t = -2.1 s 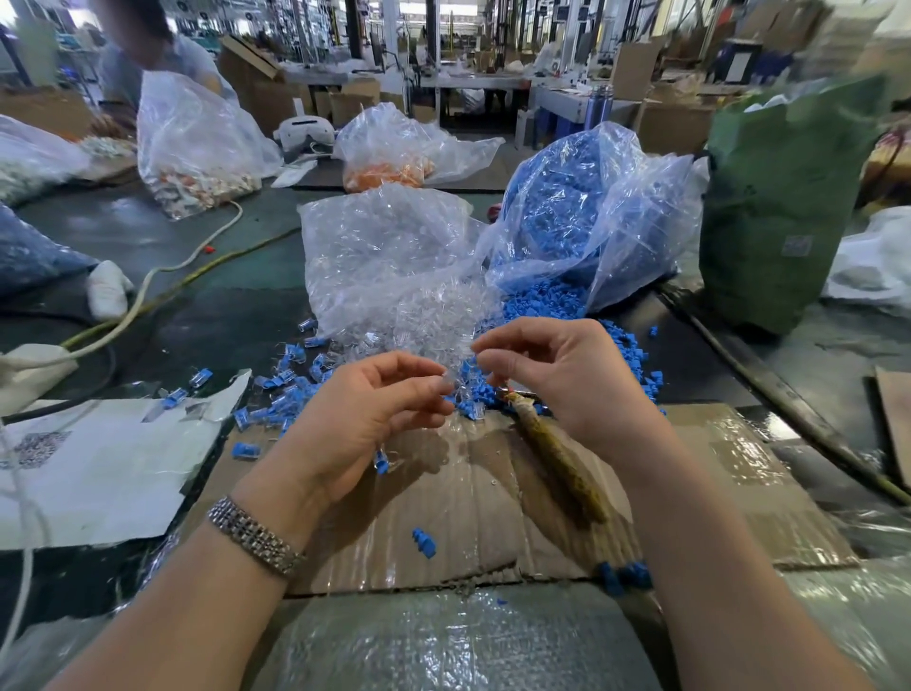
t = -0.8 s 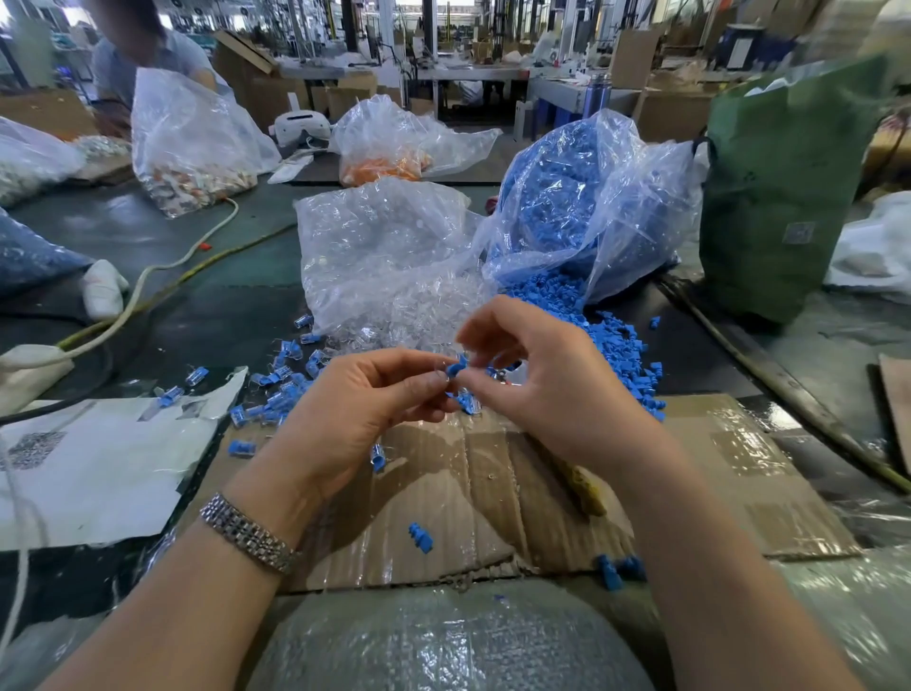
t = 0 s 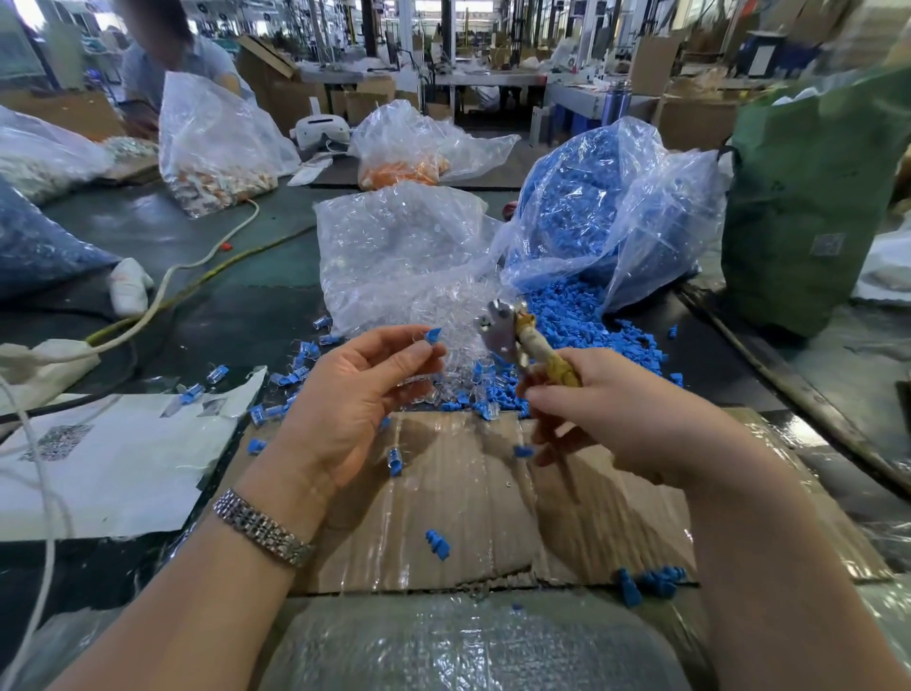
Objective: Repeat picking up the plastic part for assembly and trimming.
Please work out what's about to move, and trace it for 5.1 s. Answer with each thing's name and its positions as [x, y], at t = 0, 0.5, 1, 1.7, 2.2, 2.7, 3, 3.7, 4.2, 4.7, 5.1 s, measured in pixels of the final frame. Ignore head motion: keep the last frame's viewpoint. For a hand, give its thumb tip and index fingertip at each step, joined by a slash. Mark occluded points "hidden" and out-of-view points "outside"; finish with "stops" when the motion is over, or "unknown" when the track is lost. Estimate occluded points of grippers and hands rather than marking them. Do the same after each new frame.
cutting pliers with yellow taped handle: [548, 365] [507, 395] [504, 392] [572, 391] hidden hidden hidden hidden hidden [568, 406] [564, 363]
small blue plastic part: hidden hidden hidden hidden hidden hidden [499, 375] [477, 367] [470, 375] [454, 358] [431, 333]
small clear plastic part: hidden hidden hidden hidden [463, 425] [459, 403] [464, 381] [457, 374] [460, 374] [442, 359] [420, 338]
left hand: [421, 352]/[433, 334] [430, 354]/[441, 335] [428, 354]/[435, 337] [441, 397]/[465, 364] [471, 429]/[478, 421] [455, 408]/[475, 393] [461, 390]/[464, 374] [453, 388]/[467, 371] [458, 395]/[475, 373] [441, 380]/[455, 360] [419, 357]/[431, 337]
right hand: [526, 398]/[537, 408] [478, 412]/[490, 432] [471, 394]/[489, 428] [560, 409]/[596, 391] [525, 406]/[518, 376] [524, 379]/[526, 379] [503, 382]/[496, 371] [493, 365]/[487, 359] [478, 373]/[478, 353] [560, 429]/[604, 416] [537, 388]/[531, 408]

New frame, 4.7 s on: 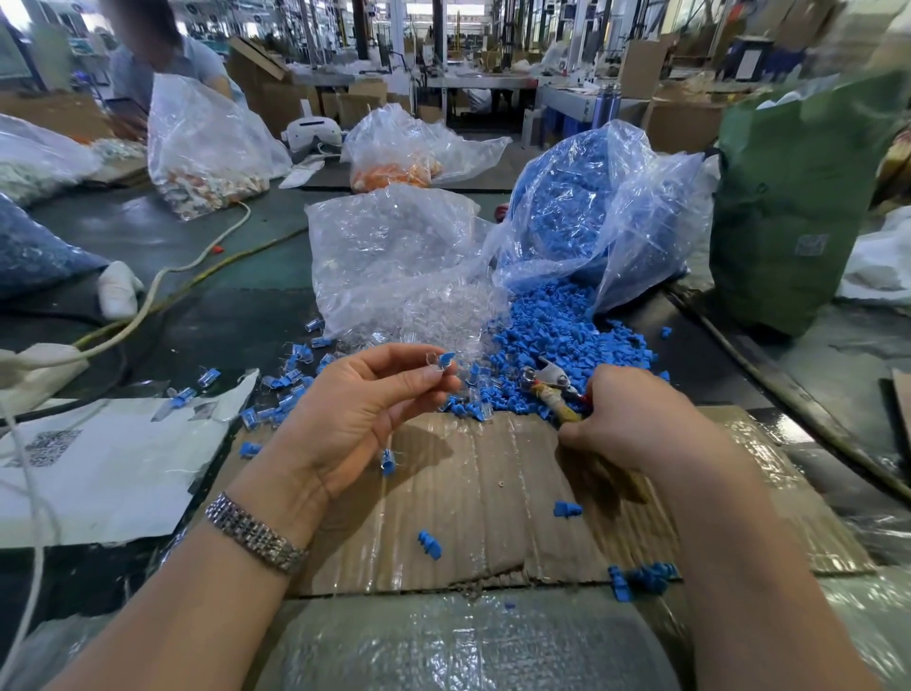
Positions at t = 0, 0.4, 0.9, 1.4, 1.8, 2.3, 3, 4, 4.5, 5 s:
cutting pliers with yellow taped handle: [559, 406] [554, 363] [498, 399] [494, 395] [510, 385] [558, 381] [670, 441] stops
small blue plastic part: [446, 359] [423, 335] [432, 342] [432, 350] hidden hidden hidden hidden hidden hidden
small clear plastic part: [434, 360] [412, 339] hidden hidden hidden hidden hidden hidden hidden hidden
small blue plastic part: hidden hidden hidden hidden hidden hidden hidden [484, 370] [464, 369] [467, 381]
left hand: [433, 381]/[447, 361] [411, 358]/[423, 339] [419, 363]/[431, 341] [422, 369]/[434, 349] [399, 353]/[401, 333] [374, 377]/[378, 371] [467, 418]/[468, 410] [447, 383]/[447, 382] [442, 367]/[464, 372] [460, 392]/[475, 381]
right hand: [552, 429]/[595, 416] [528, 388]/[523, 409] [470, 419]/[473, 446] [457, 400]/[483, 451] [495, 358]/[484, 424] [541, 393]/[583, 393] [482, 396]/[483, 376] [482, 377]/[494, 368] [479, 369]/[472, 362] [476, 385]/[466, 376]

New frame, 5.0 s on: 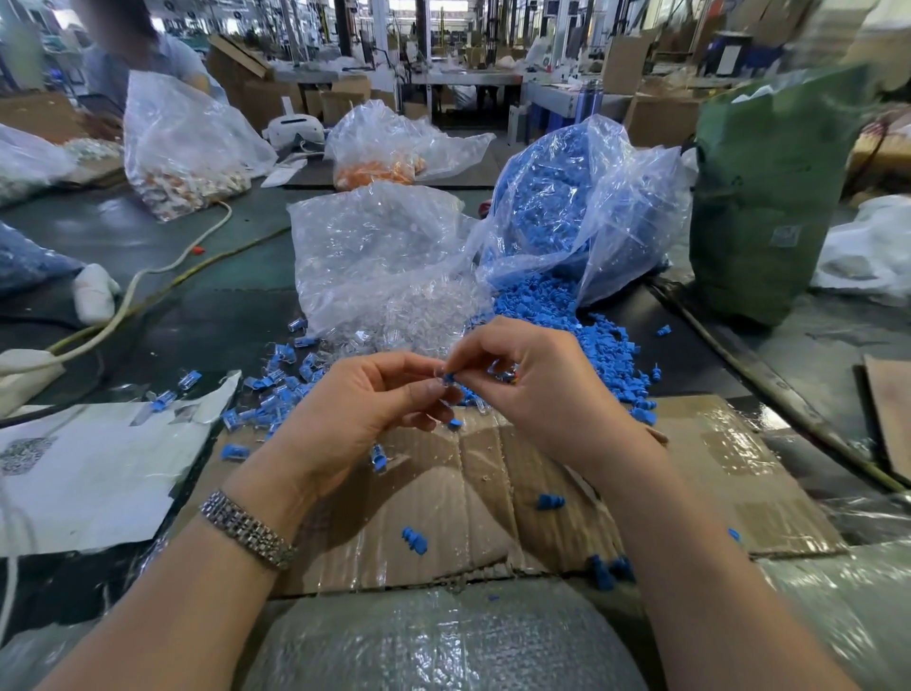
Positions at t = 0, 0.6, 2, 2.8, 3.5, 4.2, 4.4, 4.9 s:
cutting pliers with yellow taped handle: [653, 433] [539, 391] [467, 385] [544, 366] [560, 416] stops
small blue plastic part: [448, 378] [433, 356] [413, 339] hidden hidden hidden hidden hidden
small clear plastic part: [441, 380] [421, 356] [406, 342] hidden hidden hidden hidden hidden
left hand: [441, 388]/[456, 377] [420, 371]/[434, 357] [409, 352]/[415, 335] [447, 394]/[466, 378] [487, 401]/[481, 386] [437, 355]/[450, 340] [432, 343]/[441, 329] [440, 344]/[453, 337]
right hand: [457, 381]/[447, 372] [535, 414]/[576, 414] [452, 371]/[458, 427] [528, 371]/[551, 350] [497, 382]/[490, 393] [467, 336]/[464, 329] [474, 329]/[472, 321] [469, 328]/[457, 322]

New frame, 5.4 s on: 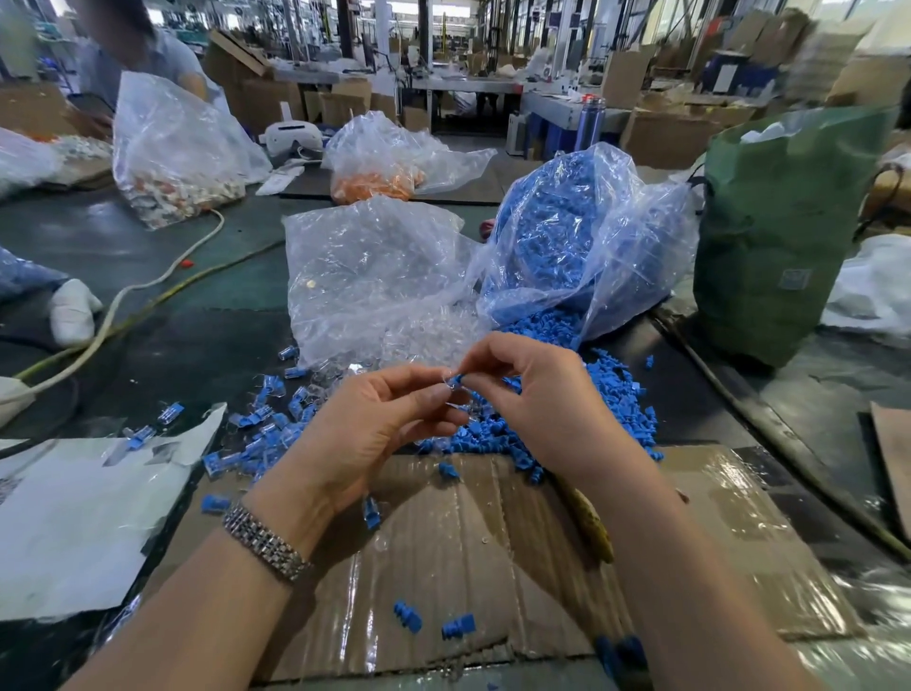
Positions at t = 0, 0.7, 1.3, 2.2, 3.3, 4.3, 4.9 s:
cutting pliers with yellow taped handle: [572, 499] [552, 452] [520, 386] [471, 405] [528, 407] hidden [580, 499]
small blue plastic part: [454, 380] [449, 381] [425, 351] [424, 362] hidden hidden hidden
small clear plastic part: [447, 385] [439, 384] [417, 357] [416, 363] hidden hidden hidden
left hand: [444, 392]/[461, 382] [437, 395]/[450, 380] [415, 372]/[423, 351] [420, 378]/[432, 356] [419, 412]/[410, 420] [428, 420]/[426, 398] [434, 408]/[446, 387]
right hand: [465, 379]/[461, 379] [534, 467]/[592, 453] [498, 411]/[510, 434] [432, 396]/[463, 446] [501, 428]/[550, 401] [487, 403]/[487, 411] [468, 378]/[465, 382]

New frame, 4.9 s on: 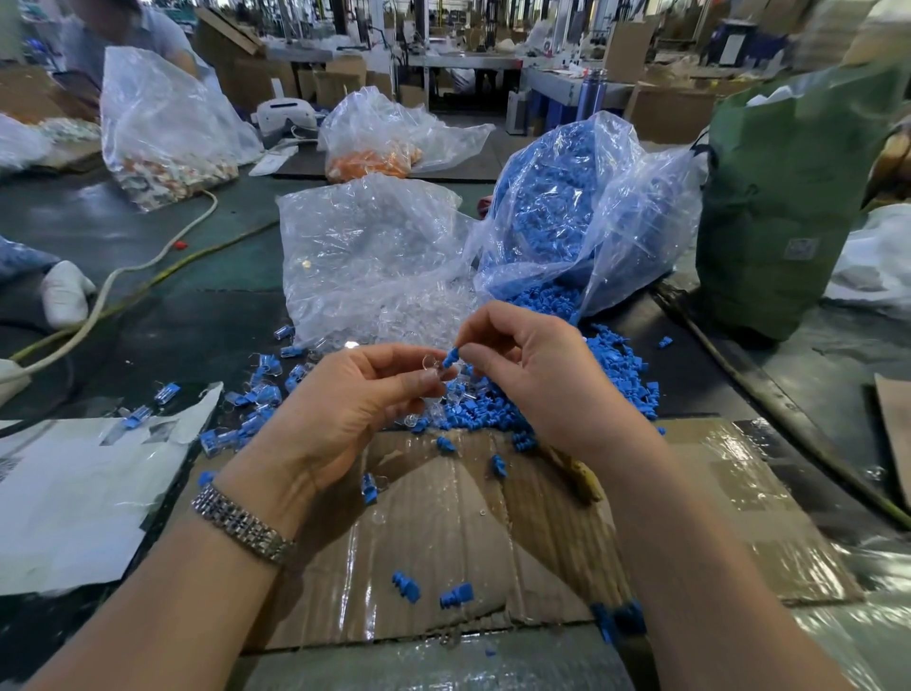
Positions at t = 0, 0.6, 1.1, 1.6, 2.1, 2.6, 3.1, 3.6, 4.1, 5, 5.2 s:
cutting pliers with yellow taped handle: [576, 470] [576, 470] [533, 374] [490, 380] [473, 383] [502, 358] [539, 375] hidden hidden hidden hidden
small blue plastic part: [451, 356] [445, 364] [429, 351] [418, 333] [422, 343] hidden hidden hidden hidden hidden hidden
small clear plastic part: [431, 365] [432, 364] [419, 353] [409, 338] hidden hidden hidden hidden hidden hidden hidden
small clear plastic part: hidden hidden hidden hidden hidden hidden hidden hidden [421, 369] [438, 388] [434, 383]
left hand: [429, 381]/[441, 361] [429, 380]/[444, 363] [418, 368]/[425, 349] [410, 354]/[415, 333] [420, 358]/[421, 337] [367, 345]/[372, 327] [412, 398]/[412, 397] [415, 394]/[399, 403] [411, 363]/[416, 361] [437, 402]/[454, 379] [428, 396]/[448, 375]
right hand: [464, 351]/[460, 355] [478, 347]/[502, 337] [529, 387]/[563, 409] [467, 407]/[472, 432] [433, 386]/[458, 439] [470, 357]/[515, 409] [519, 388]/[567, 384] [462, 407]/[488, 386] [453, 388]/[457, 387] [455, 376]/[449, 378] [449, 381]/[443, 378]

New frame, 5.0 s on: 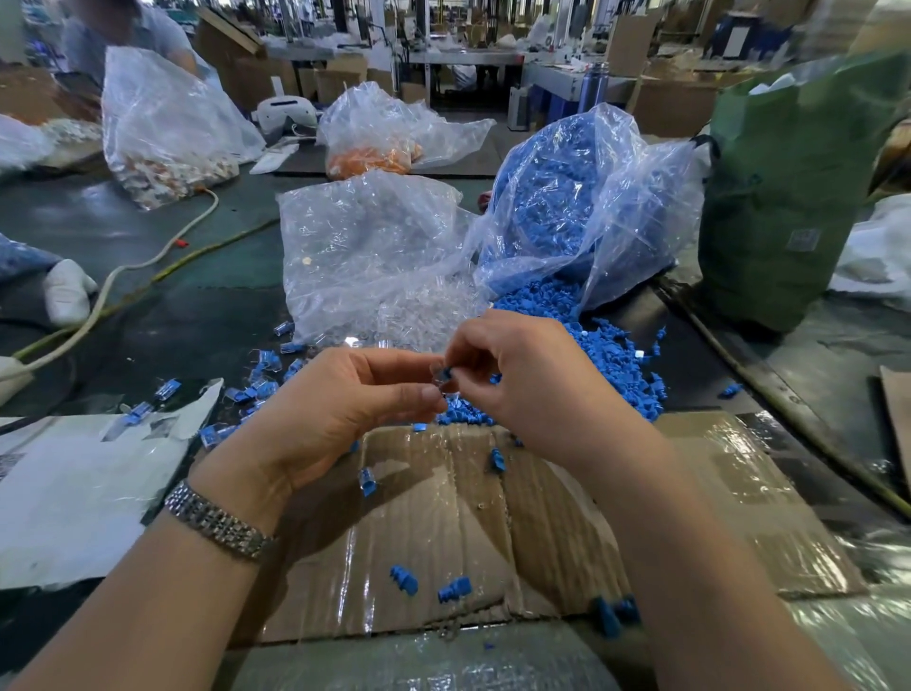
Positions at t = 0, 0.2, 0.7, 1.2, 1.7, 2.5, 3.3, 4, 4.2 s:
cutting pliers with yellow taped handle: hidden hidden [539, 389] [483, 374] [465, 375] [546, 367] [575, 457] stops
small blue plastic part: [444, 375] [440, 374] [430, 353] [404, 322] [413, 333] hidden hidden hidden hidden
small clear plastic part: [436, 380] [432, 376] [418, 355] [393, 325] hidden hidden hidden hidden hidden
left hand: [435, 394]/[452, 371] [425, 388]/[446, 368] [415, 369]/[431, 352] [395, 340]/[410, 319] [405, 348]/[417, 326] [343, 363]/[359, 358] [416, 389]/[409, 385] [437, 385]/[440, 374] [440, 387]/[443, 374]
right hand: [452, 368]/[447, 371] [447, 373]/[441, 370] [536, 417]/[573, 410] [458, 397]/[469, 425] [427, 376]/[453, 427] [527, 375]/[571, 376] [483, 423]/[519, 410] [473, 365]/[482, 364] [468, 377]/[481, 370]

